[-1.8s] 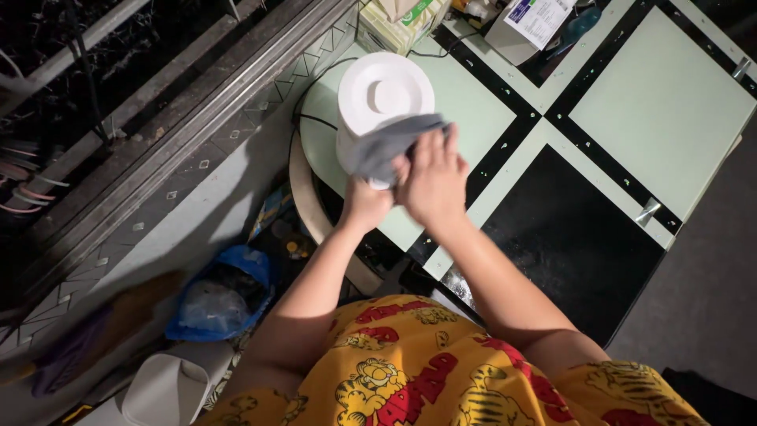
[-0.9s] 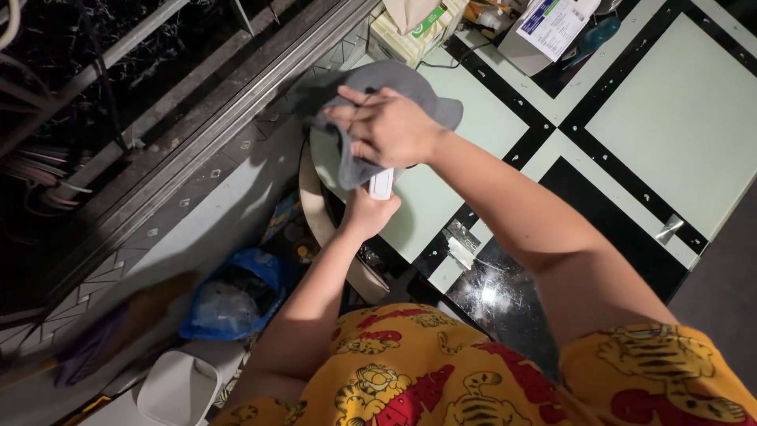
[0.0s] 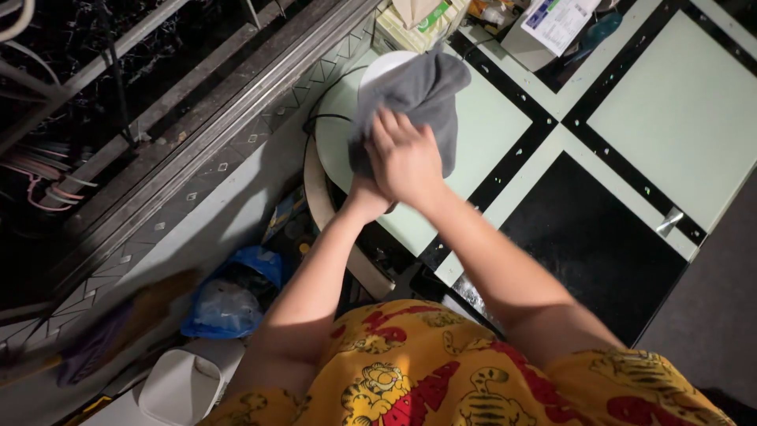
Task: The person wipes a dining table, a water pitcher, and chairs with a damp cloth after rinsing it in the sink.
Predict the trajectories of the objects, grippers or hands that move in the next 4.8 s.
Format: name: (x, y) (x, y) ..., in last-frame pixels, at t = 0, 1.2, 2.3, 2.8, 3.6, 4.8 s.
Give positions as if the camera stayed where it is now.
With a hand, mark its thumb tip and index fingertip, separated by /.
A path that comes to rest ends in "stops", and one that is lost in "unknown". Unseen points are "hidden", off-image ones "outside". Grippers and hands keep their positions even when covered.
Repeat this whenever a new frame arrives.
white water pitcher: (386, 89) (390, 110) (405, 104) (416, 106) (419, 102) (414, 100)
gray cloth: (414, 109) (440, 112) (466, 159) (440, 165) (444, 117) (437, 136)
left hand: (406, 180)/(389, 148) (388, 183)/(385, 163) (443, 133)/(450, 136) (417, 98)/(423, 24) (428, 79)/(403, 44) (413, 59)/(379, 35)
right hand: (370, 150)/(375, 116) (437, 101)/(433, 87) (447, 158)/(455, 148) (422, 158)/(431, 147) (447, 96)/(422, 91) (431, 129)/(427, 116)

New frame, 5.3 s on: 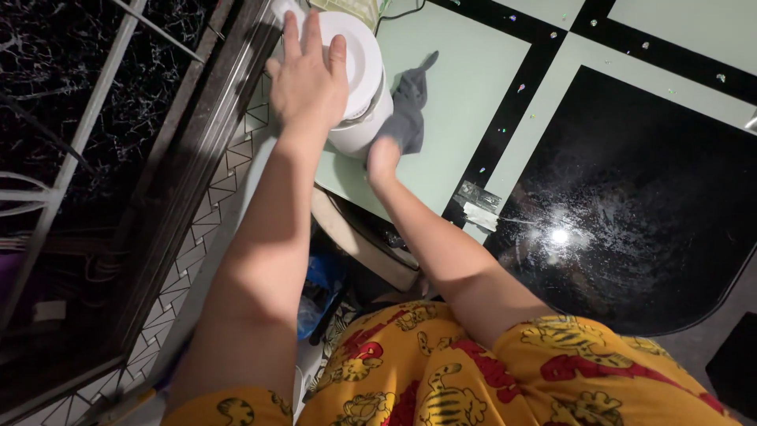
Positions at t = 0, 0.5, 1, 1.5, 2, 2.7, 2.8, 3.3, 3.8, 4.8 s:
white water pitcher: (351, 85) (340, 82) (337, 76) (326, 61) (338, 65) (335, 66) (334, 64) (327, 65) (315, 69) (313, 73)
gray cloth: (406, 116) (397, 116) (400, 53) (375, 99) (404, 98) (393, 107) (391, 87) (389, 46) (332, 55) (329, 83)
left hand: (344, 34)/(318, 2) (306, 51)/(278, 31) (295, 55)/(275, 65) (304, 66)/(284, 79) (302, 62)/(282, 76) (301, 61)/(279, 73) (301, 55)/(280, 71) (284, 61)/(277, 73) (265, 74)/(279, 82) (259, 74)/(289, 84)
right hand: (386, 123)/(379, 112) (383, 115)/(370, 112) (391, 61)/(383, 56) (364, 104)/(367, 85) (386, 63)/(377, 59) (383, 42)/(366, 49) (378, 19)/(359, 32) (399, 5)/(379, 7) (334, 100)/(341, 88) (328, 75)/(347, 76)

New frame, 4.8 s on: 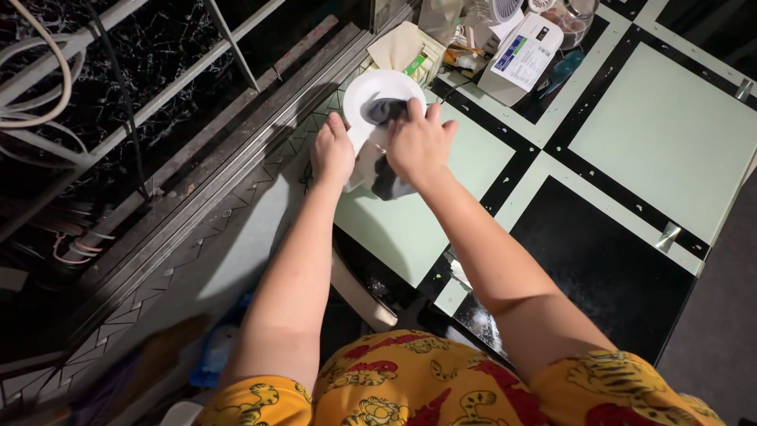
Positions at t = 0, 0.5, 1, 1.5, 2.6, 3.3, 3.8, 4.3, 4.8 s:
white water pitcher: (376, 122) (375, 129) (387, 118) (317, 124) stops
gray cloth: (388, 133) (403, 94) (354, 170) (377, 179) (453, 201) (516, 170) (555, 245) (413, 242) (583, 332)
left hand: (333, 111)/(345, 126) (319, 118)/(346, 126) (309, 126)/(342, 128) (328, 137)/(308, 116) (417, 212)/(433, 190) (367, 175)/(380, 150) (406, 216)/(415, 194) (457, 233)/(453, 212) (586, 295)/(585, 267)
right hand: (392, 126)/(402, 131) (388, 103)/(398, 105) (316, 130)/(340, 116) (397, 169)/(391, 169) (412, 217)/(424, 188) (517, 154)/(534, 138) (528, 231)/(558, 227) (408, 268)/(406, 240) (553, 356)/(553, 325)

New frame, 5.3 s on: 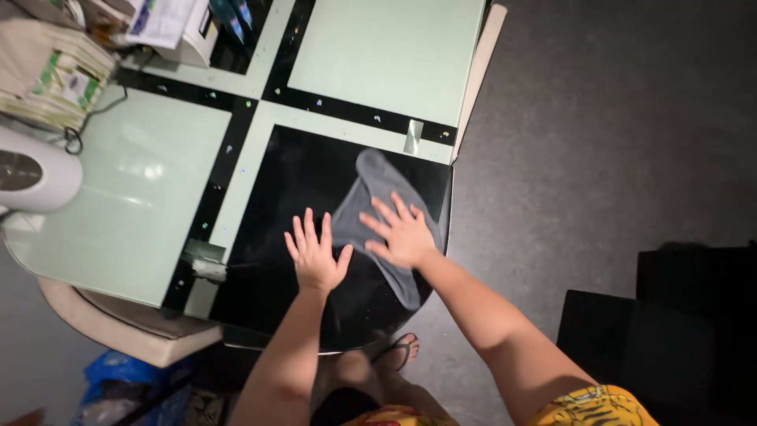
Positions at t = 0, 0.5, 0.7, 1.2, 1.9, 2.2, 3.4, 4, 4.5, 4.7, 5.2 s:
gray cloth: (384, 219) (387, 170) (396, 146) (417, 88) outside outside outside outside (489, 53) (475, 121) (480, 25)
left hand: (350, 245)/(325, 215) (348, 239)/(325, 209) (350, 235)/(325, 206) (361, 180)/(338, 166) (458, 8)/outside (458, 17)/(427, 12) (479, 64)/(491, 88) (484, 42)/(470, 42) (518, 103)/(490, 100) (537, 115)/(513, 116) (519, 93)/(499, 93)
right hand: (367, 250)/(361, 219) (374, 196)/(369, 168) (384, 169)/(377, 143) (409, 109)/(404, 84) (457, 10)/outside outside outside (480, 1)/(452, 13) (504, 35)/(500, 53) (488, 104)/(483, 121) (496, 6)/(483, 26)

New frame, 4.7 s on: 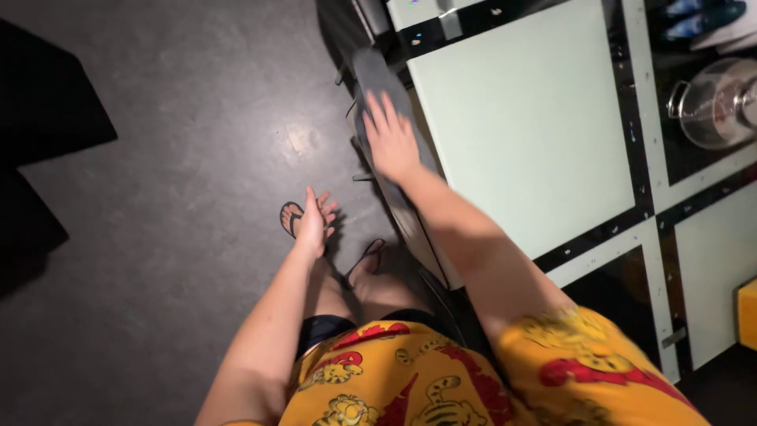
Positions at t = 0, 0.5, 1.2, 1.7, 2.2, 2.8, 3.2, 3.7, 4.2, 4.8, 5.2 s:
gray cloth: (378, 101) (431, 257) (405, 215) (362, 113) (415, 241) (359, 97) (435, 235) (483, 368) (487, 376) (496, 375) (436, 297)
left hand: (309, 189)/(330, 192) (342, 218)/(359, 219) (355, 240)/(374, 235) (338, 271)/(353, 265) (338, 260)/(355, 260) (337, 276)/(352, 273) (372, 281)/(384, 282) (364, 385)/(375, 378) (442, 405)/(432, 385) (460, 409)/(452, 383) outside/(505, 418)
right hand: (376, 137)/(369, 112) (431, 284)/(427, 261) (417, 242)/(406, 223) (359, 138)/(355, 114) (413, 260)/(416, 257) (375, 111)/(367, 85) (441, 269)/(435, 240) (480, 389)/(476, 369) (485, 389)/(488, 375) (498, 398)/(495, 381) (450, 322)/(447, 307)

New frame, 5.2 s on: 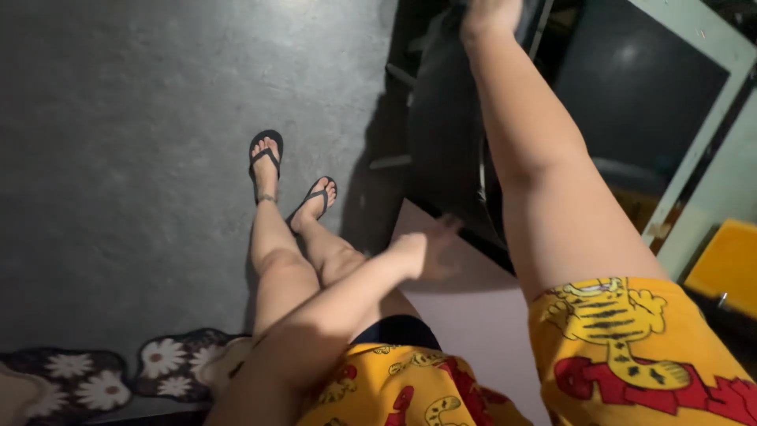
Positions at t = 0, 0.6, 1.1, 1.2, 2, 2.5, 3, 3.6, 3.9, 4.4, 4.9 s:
gray cloth: (464, 18) (440, 29) (427, 131) (419, 70) (440, 26) (447, 162) (500, 72) (445, 53) (431, 107) (414, 83) (390, 67)
left hand: (453, 258)/(450, 221) (430, 226)/(458, 178) (393, 112)/(376, 67) (383, 102)/(366, 59) (401, 89)/(388, 43) (411, 82)/(398, 36) (425, 88)/(413, 46) (405, 85)/(392, 46) (389, 84)/(375, 48) (375, 91)/(363, 59) (386, 3)/outside
right hand: (451, 78)/(460, 56) (446, 76)/(456, 40) (415, 155)/(414, 139) (428, 95)/(432, 72) (453, 73)/(459, 52) (454, 178)/(460, 161) (467, 115)/(515, 58) (432, 85)/(442, 61) (428, 109)/(432, 100) (409, 115)/(418, 101) (418, 46)/(398, 56)

